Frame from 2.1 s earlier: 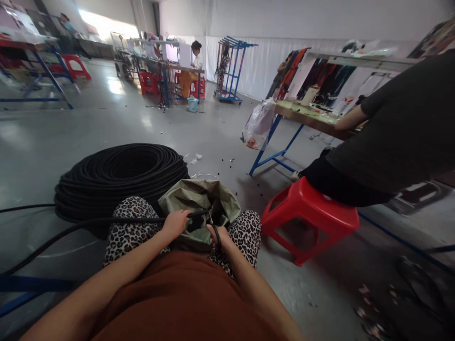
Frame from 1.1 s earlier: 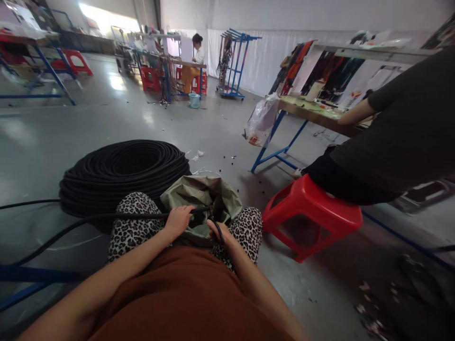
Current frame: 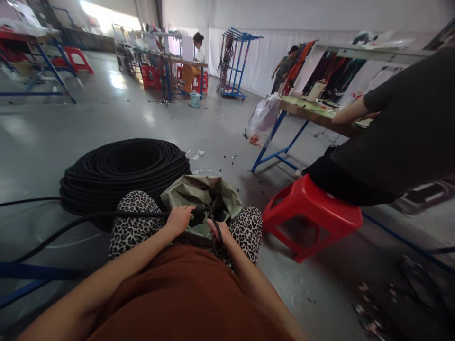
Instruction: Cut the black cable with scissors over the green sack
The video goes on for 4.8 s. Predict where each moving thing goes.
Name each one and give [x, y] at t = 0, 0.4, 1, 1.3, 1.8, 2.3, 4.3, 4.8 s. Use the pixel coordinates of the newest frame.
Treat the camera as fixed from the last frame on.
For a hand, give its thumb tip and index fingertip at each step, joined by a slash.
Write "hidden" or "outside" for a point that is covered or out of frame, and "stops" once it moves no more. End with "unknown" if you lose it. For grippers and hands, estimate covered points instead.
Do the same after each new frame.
black cable: [142, 215] [143, 215] [143, 214] [144, 215] [144, 214] [145, 215] [149, 223] [162, 207]
black-handled scissors: [215, 224] [216, 224] [215, 225] [214, 226] [214, 226] [214, 227] [221, 203] [229, 220]
left hand: [189, 214]/[195, 210] [191, 214]/[195, 210] [189, 216]/[194, 213] [189, 216]/[193, 214] [189, 217]/[192, 215] [188, 217]/[192, 215] [192, 204]/[195, 201] [208, 201]/[210, 199]
right hand: [205, 218]/[210, 232] [206, 220]/[210, 232] [207, 224]/[210, 233] [205, 225]/[209, 233] [205, 226]/[209, 233] [205, 226]/[209, 233] [215, 200]/[216, 208] [219, 221]/[225, 226]

